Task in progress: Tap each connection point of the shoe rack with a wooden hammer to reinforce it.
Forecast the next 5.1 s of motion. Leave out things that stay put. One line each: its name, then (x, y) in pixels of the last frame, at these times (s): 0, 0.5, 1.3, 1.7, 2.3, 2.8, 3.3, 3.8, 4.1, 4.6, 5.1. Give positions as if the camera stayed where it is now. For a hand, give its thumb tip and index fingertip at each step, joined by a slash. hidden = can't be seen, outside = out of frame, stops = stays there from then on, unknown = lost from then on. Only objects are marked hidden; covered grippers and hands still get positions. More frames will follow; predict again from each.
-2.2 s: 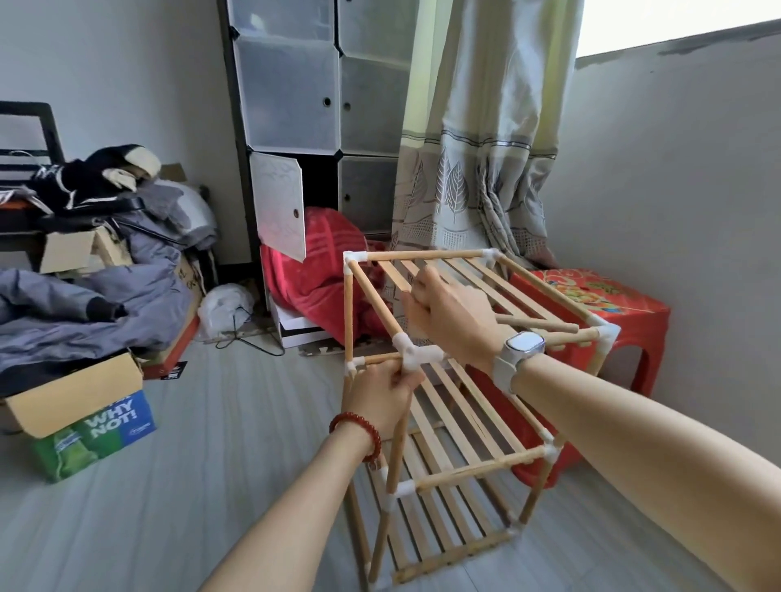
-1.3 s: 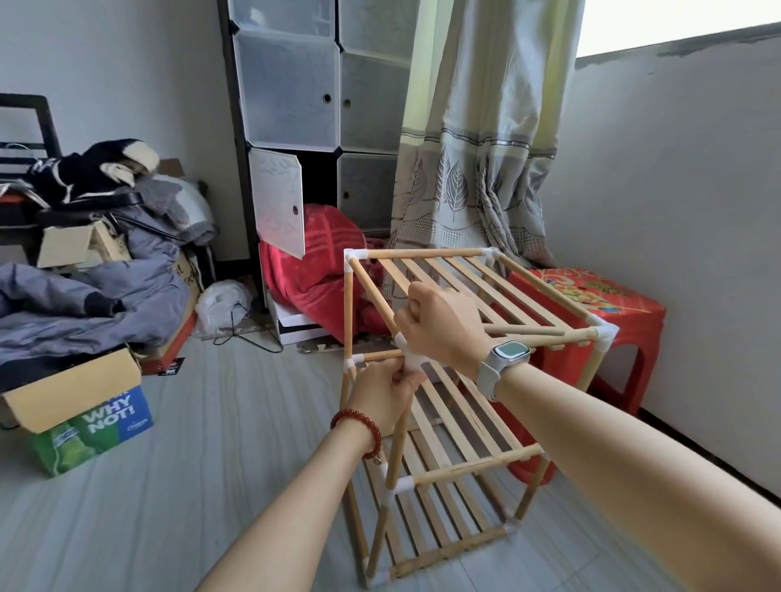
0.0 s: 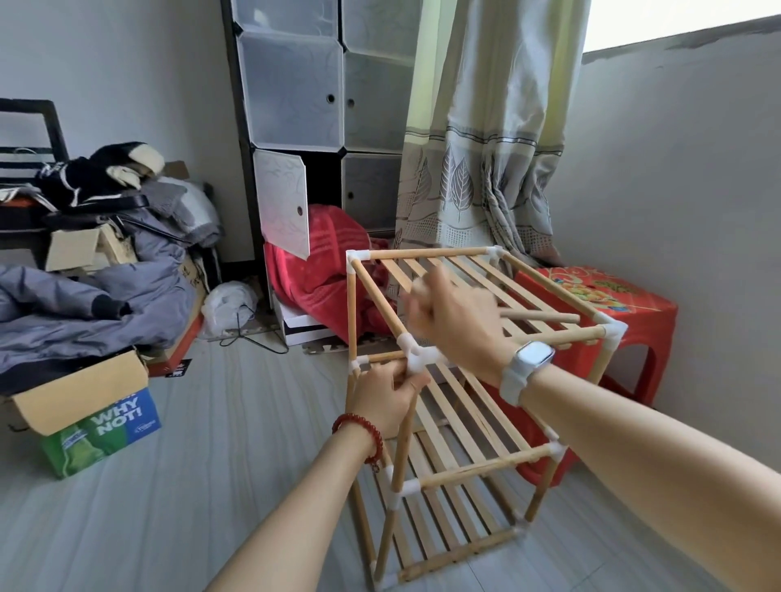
wooden slatted shoe rack: (459, 409) (456, 414) (452, 410) (456, 410) (457, 410) (454, 398) (398, 389) (369, 376) (383, 388) (376, 401) (415, 422)
small wooden hammer: (502, 314) (496, 353) (507, 287) (497, 324) (491, 284) (480, 335) (494, 318) (533, 296) (523, 300) (451, 338) (549, 318)
left hand: (425, 369)/(427, 380) (426, 372)/(427, 381) (423, 375)/(426, 377) (429, 376)/(431, 383) (428, 377)/(432, 379) (395, 354)/(403, 304) (418, 369)/(398, 355) (442, 329)/(451, 307) (399, 306)/(390, 307) (326, 341)/(313, 343) (465, 392)/(438, 358)
right hand: (406, 279)/(427, 282) (409, 311)/(428, 305) (446, 231)/(463, 239) (426, 272)/(445, 278) (421, 242)/(444, 251) (437, 297)/(451, 313) (462, 279)/(472, 306) (516, 268)/(520, 290) (510, 266)/(512, 289) (431, 311)/(437, 321) (520, 293)/(530, 304)

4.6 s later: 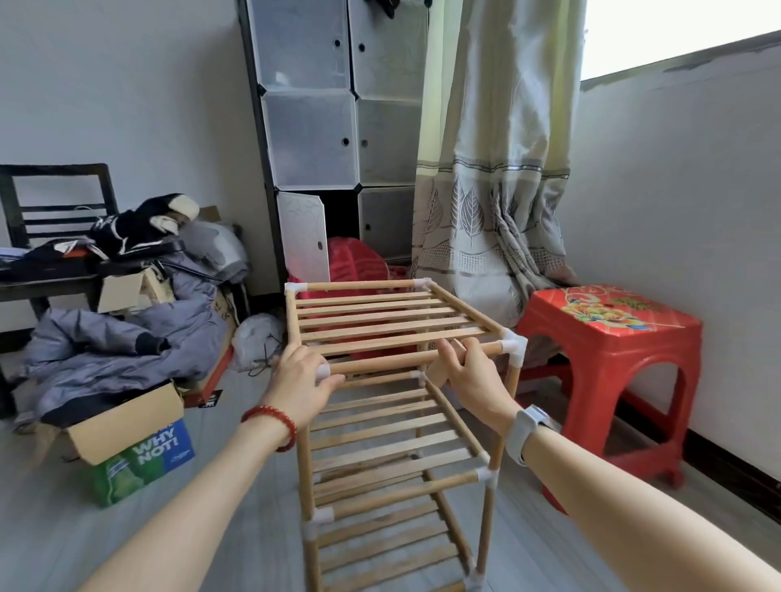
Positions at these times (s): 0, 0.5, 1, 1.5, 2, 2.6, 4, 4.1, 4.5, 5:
wooden slatted shoe rack: (390, 427) (426, 446) (419, 460) (409, 467) (412, 464) (409, 460) (411, 468) (408, 463) (401, 464) (402, 465)
small wooden hammer: (459, 364) (549, 342) (528, 397) (522, 338) (493, 404) (512, 345) (500, 408) (506, 364) (494, 323) (477, 414)
left hand: (342, 371)/(331, 373) (471, 415)/(447, 383) (462, 453)/(430, 385) (452, 452)/(420, 395) (450, 448)/(419, 388) (451, 434)/(414, 394) (444, 464)/(410, 385) (442, 460)/(410, 385) (436, 454)/(404, 384) (439, 456)/(402, 384)
right hand: (438, 339)/(445, 347) (520, 319)/(531, 329) (438, 330)/(459, 339) (446, 291)/(466, 294) (442, 343)/(452, 355) (438, 305)/(451, 314) (409, 376)/(428, 387) (416, 335)/(443, 349) (427, 277)/(448, 292) (400, 357)/(422, 367)

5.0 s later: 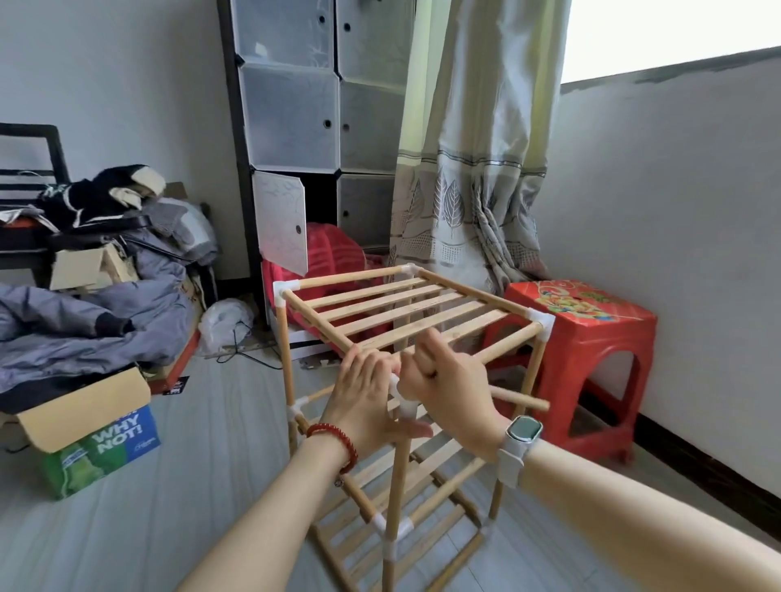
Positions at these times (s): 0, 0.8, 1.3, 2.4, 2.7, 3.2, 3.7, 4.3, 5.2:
wooden slatted shoe rack: (400, 439) (397, 414) (433, 397) (437, 430) (429, 428) (426, 434) stops
small wooden hammer: (482, 387) (498, 327) (588, 320) (407, 348) (419, 326) (415, 314) (416, 325) (410, 281) (413, 336)
left hand: (440, 429)/(397, 364) (441, 379)/(405, 365) (548, 358)/(504, 346) (366, 392)/(358, 352) (359, 384)/(360, 382) (362, 398)/(366, 400) (364, 397)/(365, 408) (364, 406)/(365, 403) (353, 405)/(347, 416)
right hand: (408, 333)/(428, 343) (468, 297)/(476, 317) (571, 292)/(572, 306) (349, 316)/(369, 331) (325, 289)/(347, 296) (313, 291)/(335, 296) (330, 281)/(349, 287) (327, 255)/(353, 261) (313, 335)/(333, 335)

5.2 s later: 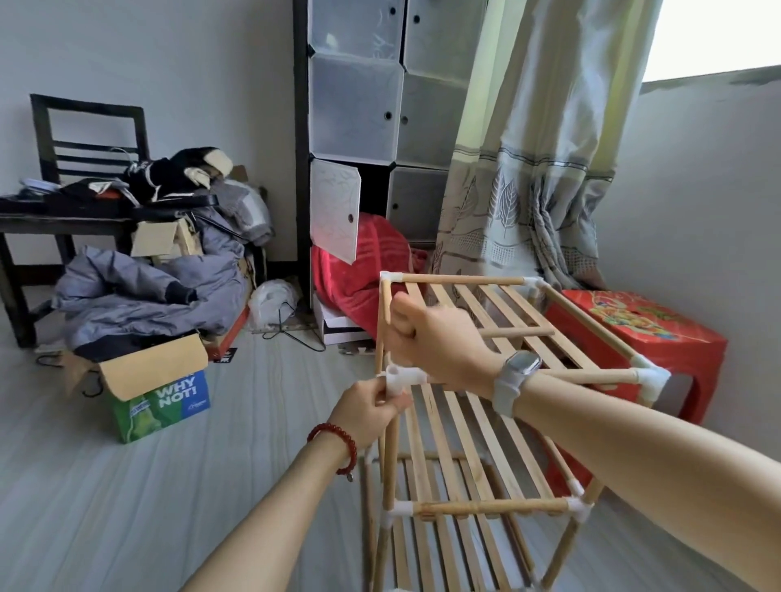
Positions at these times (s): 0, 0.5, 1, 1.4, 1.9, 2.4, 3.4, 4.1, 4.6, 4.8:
wooden slatted shoe rack: (482, 433) (495, 433) (494, 436) (488, 437) (510, 431) (516, 398) (418, 386) (366, 400) (365, 412) (363, 424)
small wooden hammer: (481, 332) (509, 315) (483, 323) (511, 343) (753, 354) (720, 347) (506, 349) (372, 429) (372, 425) (377, 389)
left hand: (409, 393)/(403, 402) (418, 385)/(418, 390) (418, 391)/(418, 398) (412, 387)/(404, 384) (558, 369)/(547, 347) (624, 370)/(601, 367) (443, 321)/(434, 311) (316, 493)/(300, 434) (332, 480)/(291, 424) (335, 486)/(317, 426)
right hand: (383, 320)/(402, 322) (429, 274)/(450, 286) (383, 304)/(410, 301) (420, 309)/(447, 312) (635, 290)/(664, 304) (700, 317)/(700, 335) (513, 277)/(479, 303) (340, 401)/(352, 421) (323, 411)/(348, 412) (326, 369)/(346, 369)

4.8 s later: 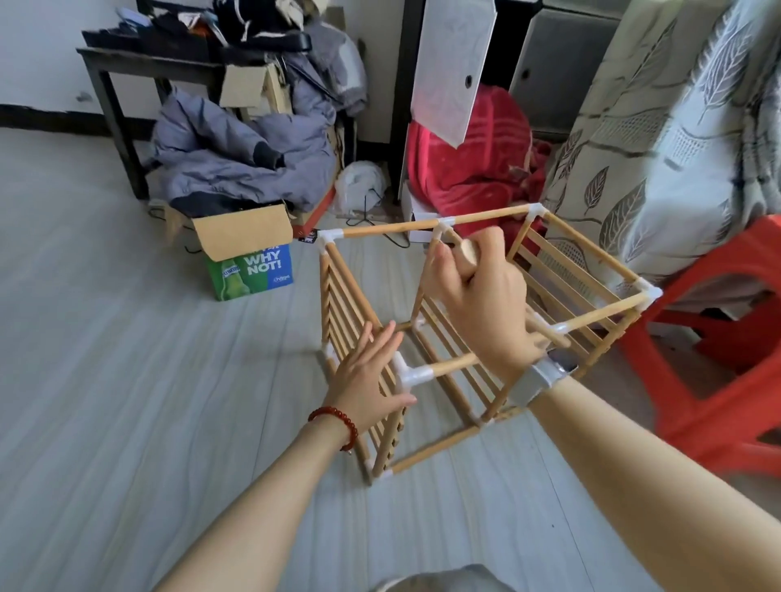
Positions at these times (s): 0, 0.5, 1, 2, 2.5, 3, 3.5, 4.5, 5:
wooden slatted shoe rack: (458, 332) (467, 318) (462, 325) (466, 315) (445, 305) (419, 287) (415, 278) (449, 292) (470, 287)
small wooden hammer: (498, 295) (477, 368) (473, 281) (453, 338) (375, 213) (358, 225) (344, 178) (438, 222) (600, 273)
left hand: (417, 392)/(403, 323) (408, 393)/(395, 324) (409, 396)/(392, 322) (404, 400)/(391, 330) (344, 252)/(311, 240) (341, 257)/(333, 243) (337, 256)/(329, 248) (353, 249)/(335, 223) (521, 329)/(513, 332)
right hand: (432, 256)/(456, 262) (385, 339)/(413, 339) (431, 241)/(451, 250) (398, 310)/(419, 313) (346, 191)/(362, 205) (306, 215)/(323, 211) (307, 166)/(323, 167) (403, 218)/(419, 215) (562, 255)/(580, 261)

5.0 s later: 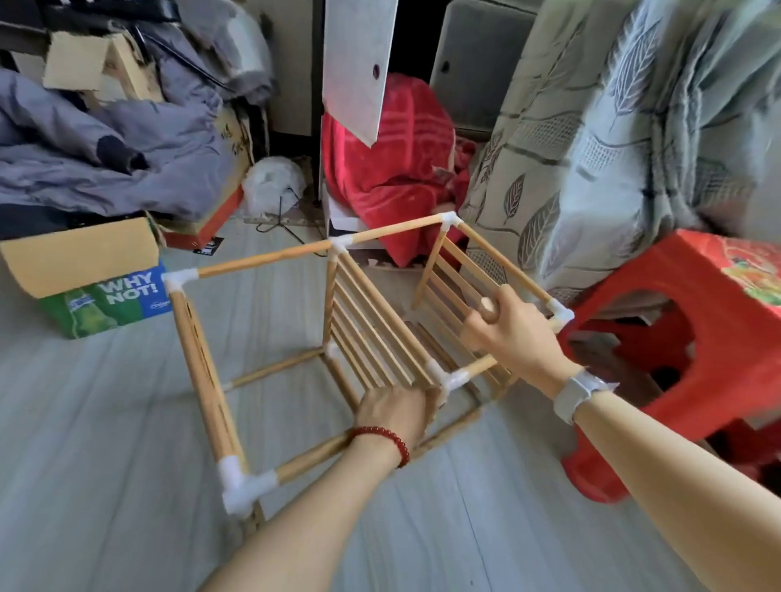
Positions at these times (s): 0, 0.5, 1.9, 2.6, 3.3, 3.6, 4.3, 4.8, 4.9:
wooden slatted shoe rack: (366, 342) (364, 353) (358, 363) (344, 356) (339, 343) (333, 341) (335, 337) (332, 337) (336, 345)
small wooden hammer: (510, 332) (520, 327) (449, 369) (376, 274) (372, 200) (369, 229) (370, 200) (369, 235) (365, 238)
left hand: (425, 396)/(418, 396) (406, 386)/(396, 407) (383, 405)/(360, 438) (309, 269)/(302, 251) (299, 270)/(292, 270) (299, 278)/(297, 274) (298, 266)/(297, 265) (290, 262)/(297, 252) (292, 269)/(297, 253)
right hand: (467, 309)/(489, 315) (471, 279)/(484, 292) (398, 362)/(425, 355) (339, 260)/(357, 270) (318, 164)/(345, 177) (319, 205)/(343, 220) (312, 181)/(338, 199) (307, 240)/(325, 244) (303, 233)/(330, 240)

